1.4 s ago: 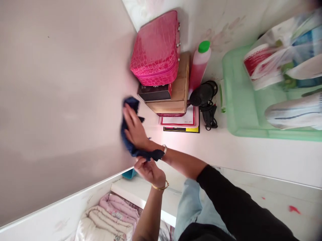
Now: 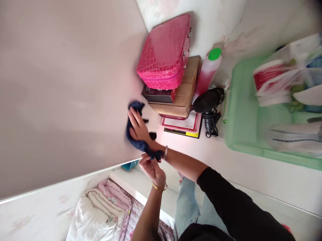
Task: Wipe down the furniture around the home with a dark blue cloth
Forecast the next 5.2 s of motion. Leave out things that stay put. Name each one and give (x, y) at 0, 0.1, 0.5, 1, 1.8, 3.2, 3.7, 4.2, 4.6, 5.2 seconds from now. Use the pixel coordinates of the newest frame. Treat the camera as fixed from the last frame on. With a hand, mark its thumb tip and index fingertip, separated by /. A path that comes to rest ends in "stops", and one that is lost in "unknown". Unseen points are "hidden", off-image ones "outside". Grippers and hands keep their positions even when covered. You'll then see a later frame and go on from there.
dark blue cloth: (132, 136) (137, 141) (91, 96) (116, 128) (82, 163) (145, 164) (155, 168) (136, 173) (131, 168) (139, 182)
left hand: (153, 158)/(150, 160) (152, 157)/(151, 158) (125, 133)/(126, 134) (148, 148)/(149, 147) (136, 161)/(141, 158) (162, 175)/(161, 173) (164, 185)/(164, 184) (147, 195)/(147, 196) (130, 178)/(130, 178) (127, 180)/(129, 174)
right hand: (130, 125)/(127, 112) (131, 133)/(130, 120) (68, 52)/(71, 21) (106, 115)/(104, 96) (50, 155)/outside (134, 155)/(134, 142) unknown

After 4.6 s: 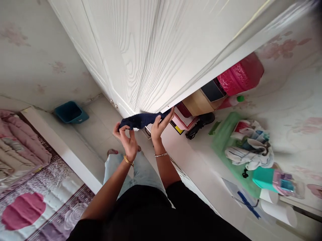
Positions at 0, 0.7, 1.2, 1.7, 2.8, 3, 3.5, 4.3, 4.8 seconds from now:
dark blue cloth: (142, 120) (154, 137) (166, 135) (167, 132) (166, 129) stops
left hand: (131, 129)/(130, 129) (135, 129)/(137, 125) (152, 125)/(154, 124) unknown
right hand: (161, 114)/(169, 104) (173, 129)/(173, 133) (184, 137)/(187, 137) (178, 137)/(180, 137) (174, 138)/(176, 137) (173, 139)/(175, 137) (173, 141)/(174, 139) stops

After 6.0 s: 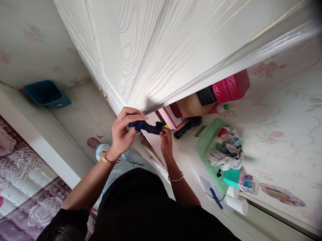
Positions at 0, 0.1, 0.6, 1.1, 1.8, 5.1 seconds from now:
dark blue cloth: (146, 127) (147, 127) (129, 131) (142, 134) (145, 128) (146, 122)
left hand: (142, 122)/(148, 119) (144, 124)/(150, 121) (127, 128)/(134, 126) (136, 138)/(139, 130) (156, 119)/(156, 123) (156, 109)/(160, 115)
right hand: (162, 132)/(160, 130) (158, 134)/(160, 128) (139, 135)/(136, 132) (152, 130)/(151, 132) (145, 146)/(149, 139) (146, 159)/(152, 139)

